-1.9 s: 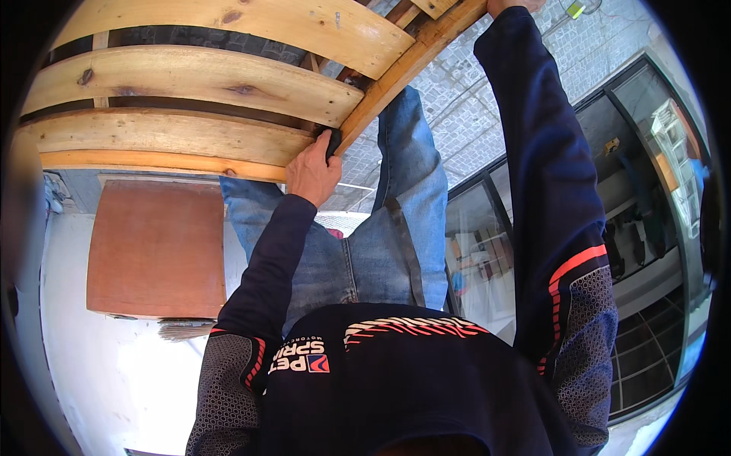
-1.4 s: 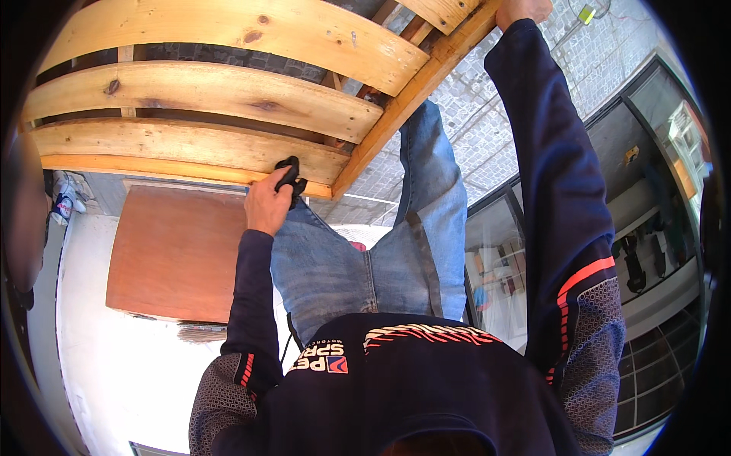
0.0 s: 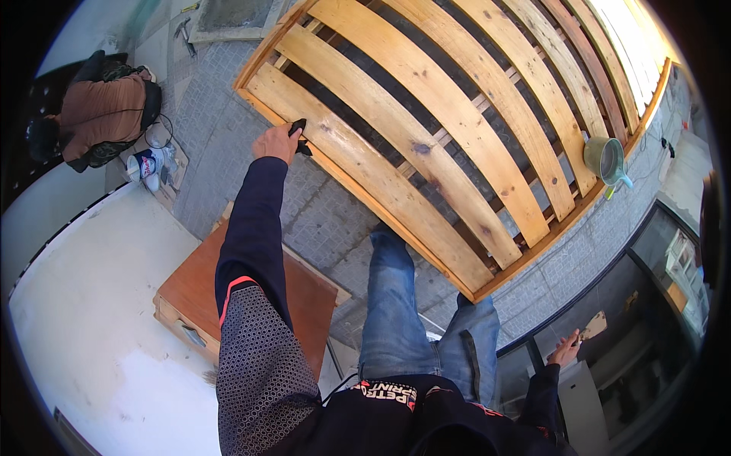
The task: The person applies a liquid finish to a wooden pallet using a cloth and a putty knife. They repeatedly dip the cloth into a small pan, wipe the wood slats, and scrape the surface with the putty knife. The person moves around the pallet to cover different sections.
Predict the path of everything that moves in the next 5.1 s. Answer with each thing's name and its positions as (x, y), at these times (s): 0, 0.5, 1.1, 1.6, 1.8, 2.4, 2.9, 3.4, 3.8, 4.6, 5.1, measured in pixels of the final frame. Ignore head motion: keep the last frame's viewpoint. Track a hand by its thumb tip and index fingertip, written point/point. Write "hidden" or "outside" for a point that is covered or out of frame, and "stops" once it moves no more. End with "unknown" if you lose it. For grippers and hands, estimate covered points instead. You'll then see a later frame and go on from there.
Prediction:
black cloth: (299, 136) (319, 163) (253, 142) (291, 90) (276, 106) outside outside outside outside outside outside
metal putty knife: (591, 329) (525, 318) (466, 334) (413, 293) (379, 263) (304, 275) (237, 245) (223, 243) (255, 197) (415, 66) (491, 26)
left hand: (308, 134)/(297, 132) (324, 173)/(313, 165) (249, 124)/(248, 121) (276, 112)/(292, 98) (262, 115)/(275, 109) outside outside outside outside outside outside
right hand: (578, 330)/(572, 334) (510, 327)/(508, 326) (453, 338)/(441, 343) (386, 298)/(377, 299) (353, 269)/(349, 273) (281, 266)/(271, 268) (219, 232)/(217, 234) (206, 225)/(200, 222) (243, 176)/(241, 182) (488, 56)/(496, 61) (486, 53)/(496, 58)

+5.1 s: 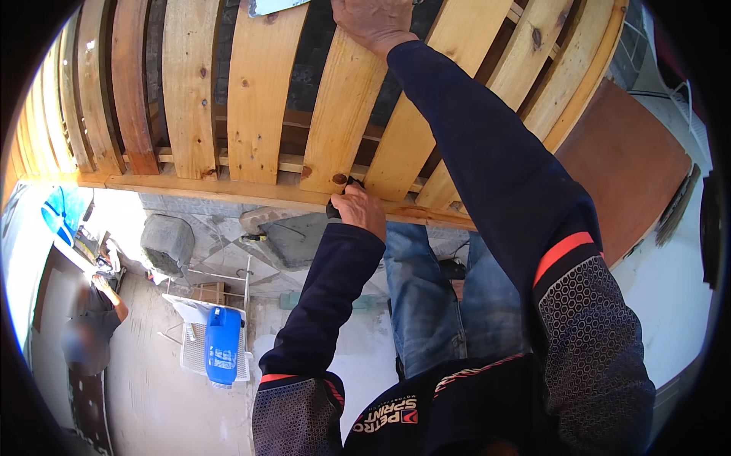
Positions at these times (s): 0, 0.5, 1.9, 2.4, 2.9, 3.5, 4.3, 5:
black cloth: (344, 196) (335, 202) hidden (295, 187) (299, 182) (222, 184) (246, 170) (238, 170)
metal putty knife: (281, 5) hidden outside outside outside outside outside outside
left hand: (361, 207)/(354, 199) (330, 205)/(325, 198) (303, 191)/(294, 178) (285, 199)/(280, 187) (301, 194)/(294, 178) (232, 199)/(220, 181) (246, 186)/(236, 169) (236, 183)/(230, 172)

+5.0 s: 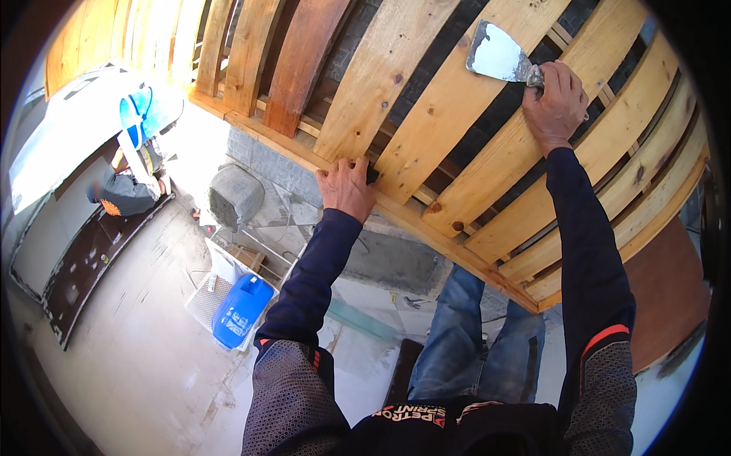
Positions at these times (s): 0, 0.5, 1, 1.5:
black cloth: (371, 174) (374, 178) (304, 142) (311, 131)
left hand: (364, 185)/(362, 172) (375, 185)/(370, 184) (312, 154)/(306, 136) (311, 142)/(307, 124)

